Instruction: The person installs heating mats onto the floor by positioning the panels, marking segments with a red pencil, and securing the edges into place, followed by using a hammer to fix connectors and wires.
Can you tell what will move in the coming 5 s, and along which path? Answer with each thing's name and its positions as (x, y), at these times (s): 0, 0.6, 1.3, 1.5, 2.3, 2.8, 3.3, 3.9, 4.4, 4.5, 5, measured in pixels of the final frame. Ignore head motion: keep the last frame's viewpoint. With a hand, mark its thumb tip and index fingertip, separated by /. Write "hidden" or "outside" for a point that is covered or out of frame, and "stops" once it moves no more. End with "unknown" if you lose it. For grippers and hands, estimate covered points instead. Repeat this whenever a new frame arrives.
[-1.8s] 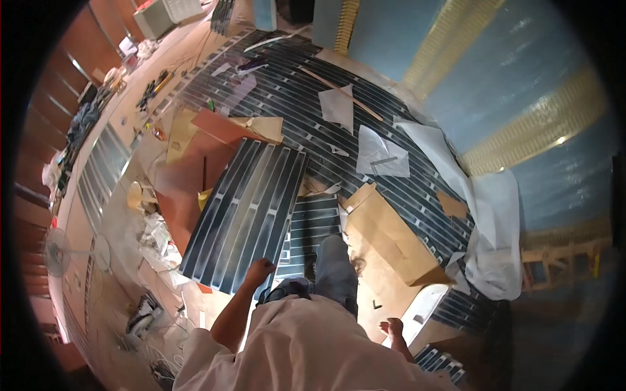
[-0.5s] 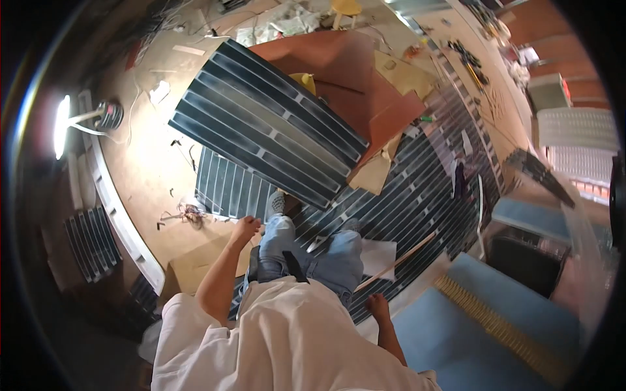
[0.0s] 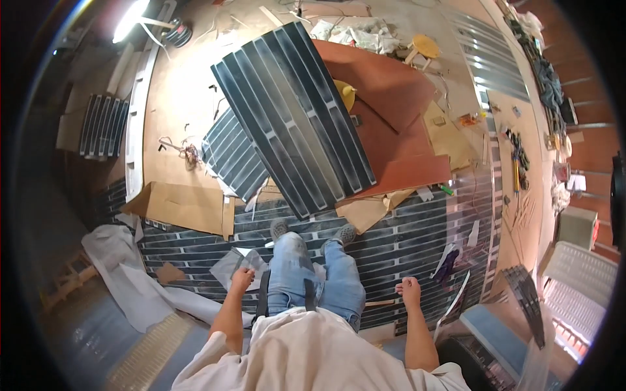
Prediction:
dark striped panel: (301, 119) (301, 119) (310, 124) (312, 126) (321, 138) (326, 144) (326, 139) (303, 95) (304, 92) (291, 112) (307, 119)
red pencil: (355, 289) (400, 239) (384, 166) (384, 167) (395, 172) (402, 172) (404, 153) (397, 135) (390, 119) (378, 130) (385, 139)
left hand: (252, 270)/(253, 274) (296, 285)/(297, 287) (295, 208)/(291, 211) (291, 208)/(292, 213) (292, 213)/(295, 216) (294, 212)/(299, 216) (288, 216)/(291, 218) (244, 193)/(246, 199) (247, 180)/(246, 186) (248, 193)/(248, 195) (260, 187)/(257, 187)
right hand: (404, 279)/(402, 281) (399, 236)/(398, 239) (372, 172)/(377, 169) (373, 173)/(378, 171) (384, 173)/(390, 172) (391, 175)/(397, 172) (397, 155)/(402, 156) (396, 131)/(401, 129) (387, 126)/(391, 126) (372, 135)/(379, 134) (379, 139)/(384, 146)

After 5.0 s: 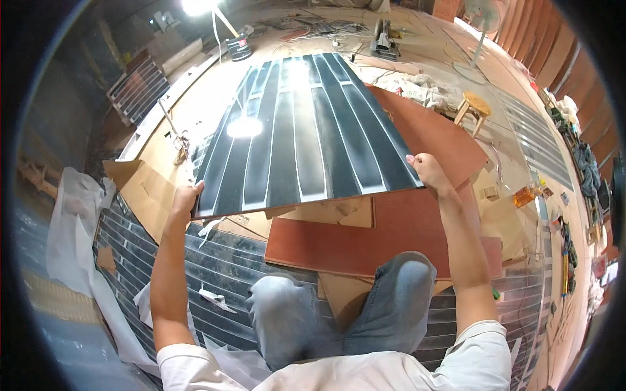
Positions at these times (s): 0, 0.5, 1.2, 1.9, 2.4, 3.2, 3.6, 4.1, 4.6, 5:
dark striped panel: (311, 137) (311, 141) (309, 141) (311, 145) (309, 147) (312, 154) (314, 159) stops
red pencil: (417, 157) (413, 178) (418, 171) (413, 184) (409, 190) (421, 205) (421, 213) (422, 220) (423, 225) (424, 228)
left hand: (202, 182)/(202, 183) (204, 200)/(206, 209) (206, 198)/(207, 208) (215, 206)/(216, 215) (216, 211)/(218, 219) (222, 230)/(223, 237) (224, 238)/(225, 246) (223, 249)/(224, 255) (224, 255)/(225, 259) (226, 261)/(225, 267)
right hand: (407, 156)/(414, 171) (404, 173)/(411, 185) (410, 169)/(415, 181) (405, 182)/(409, 191) (402, 188)/(405, 192) (405, 208)/(411, 215) (407, 216)/(412, 221) (409, 224)/(415, 229) (411, 229)/(417, 234) (409, 227)/(416, 238)

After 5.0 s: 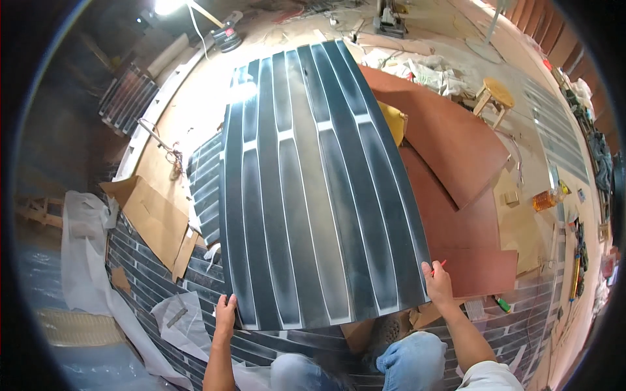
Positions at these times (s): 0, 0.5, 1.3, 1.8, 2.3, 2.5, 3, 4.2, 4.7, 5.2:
dark striped panel: (321, 186) (312, 188) (312, 196) (320, 214) (326, 229) (334, 230) (328, 237) (330, 253) stops
red pencil: (441, 264) hidden hidden (449, 283) (456, 296) (459, 299) (456, 307) (461, 324) stops
left hand: (234, 296)/(234, 301) (232, 286)/(233, 291) (231, 288)/(232, 291) (230, 303)/(232, 305) (236, 318)/(237, 320) (241, 324)/(238, 322) (239, 333)/(234, 332) (248, 347)/(246, 357) (251, 348)/(250, 358) (253, 348)/(251, 357)
right hand: (425, 264)/(433, 272) (417, 258)/(424, 265) (429, 257)/(433, 266) (430, 275)/(434, 281) (435, 288)/(439, 293) (439, 293)/(443, 298) (438, 302)/(443, 307) (442, 319)/(444, 321) (440, 323)/(445, 324) (440, 322)/(446, 329)

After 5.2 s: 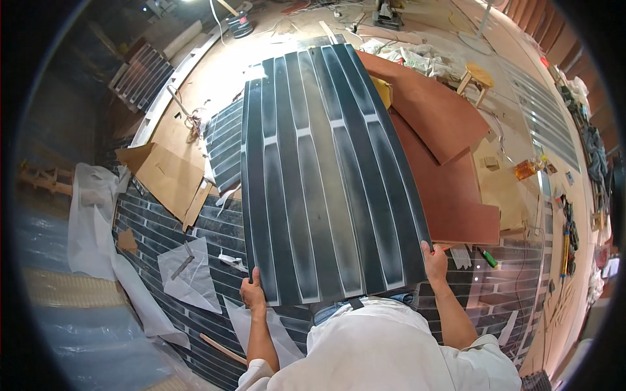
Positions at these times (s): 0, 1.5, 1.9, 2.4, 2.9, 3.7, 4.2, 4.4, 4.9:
dark striped panel: (331, 174) (387, 153) (378, 148) (369, 131) (373, 131) (363, 134) (395, 25) outside outside
dark striped panel offcut: hidden (289, 190) (281, 189) (253, 155) (271, 155) stops
red pencil: (446, 248) (447, 244) (441, 239) (441, 227) (440, 214) (421, 213) (503, 135) (542, 84) hidden
left hand: (257, 269)/(253, 285) (258, 270)/(262, 285) (250, 263)/(254, 277) (232, 224)/(233, 233) (324, 237)/(340, 230) (353, 236)/(361, 231) (414, 114)/(426, 115) (417, 5)/(429, 12) unknown
right hand: (424, 242)/(431, 255) (428, 232)/(433, 247) (425, 226)/(431, 240) (428, 212)/(435, 228) (420, 205)/(427, 219) (407, 206)/(409, 215) (510, 128)/(493, 139) (554, 83)/(537, 93) outside

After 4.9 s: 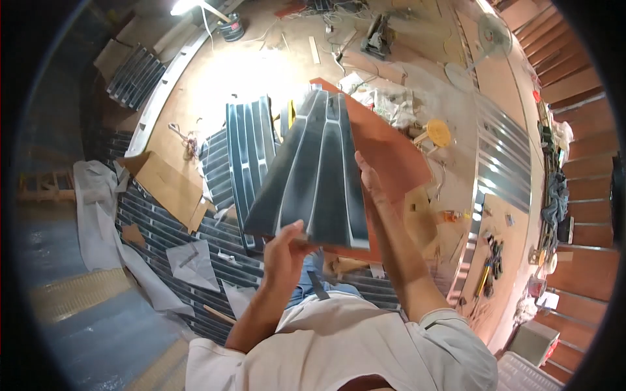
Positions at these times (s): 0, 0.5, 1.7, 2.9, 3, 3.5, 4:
dark striped panel: (315, 168) (331, 137) (359, 17) (304, 198) (303, 212) (298, 305) (285, 359)
red pencil: hidden hidden hidden (304, 118) (297, 136) hidden hidden
left hand: (293, 225)/(305, 223) (292, 86)/(278, 58) outside (340, 343)/(337, 339) (357, 344)/(357, 340) (403, 373)/(407, 364) outside
right hand: (357, 156)/(344, 163) (368, 95)/(361, 99) (368, 12)/(365, 13) (302, 125)/(298, 130) (287, 158)/(283, 164) (259, 282)/(256, 283) (259, 328)/(263, 327)

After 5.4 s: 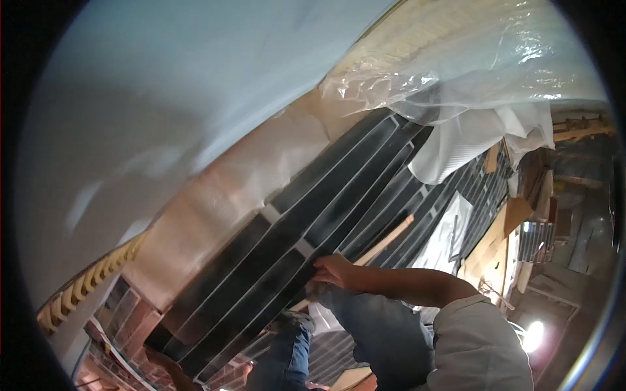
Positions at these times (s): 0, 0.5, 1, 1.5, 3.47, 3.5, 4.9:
dark striped panel: (293, 235) (277, 221) (279, 217) (302, 209) stops
red pencil: hidden (379, 123) (415, 108) (452, 191) hidden hidden hidden
clear plastic sheet: (469, 59) (469, 59) (478, 67) (479, 121) (510, 167) (511, 175) (546, 168)
long white foam sheet: (479, 135) (479, 135) (479, 135) (524, 145) hidden hidden (572, 187)
left hand: (144, 347)/(146, 344) (145, 319)/(150, 313) (153, 311)/(157, 308) (162, 308)/(162, 308) (305, 209)/(308, 201) (288, 211)/(291, 203) (602, 174)/(571, 89)
right hand: (317, 258)/(314, 259) (343, 124)/(338, 112) (382, 94)/(383, 96) (456, 172)/(454, 176) (489, 186)/(501, 184) (482, 184)/(495, 178) (355, 321)/(354, 320)

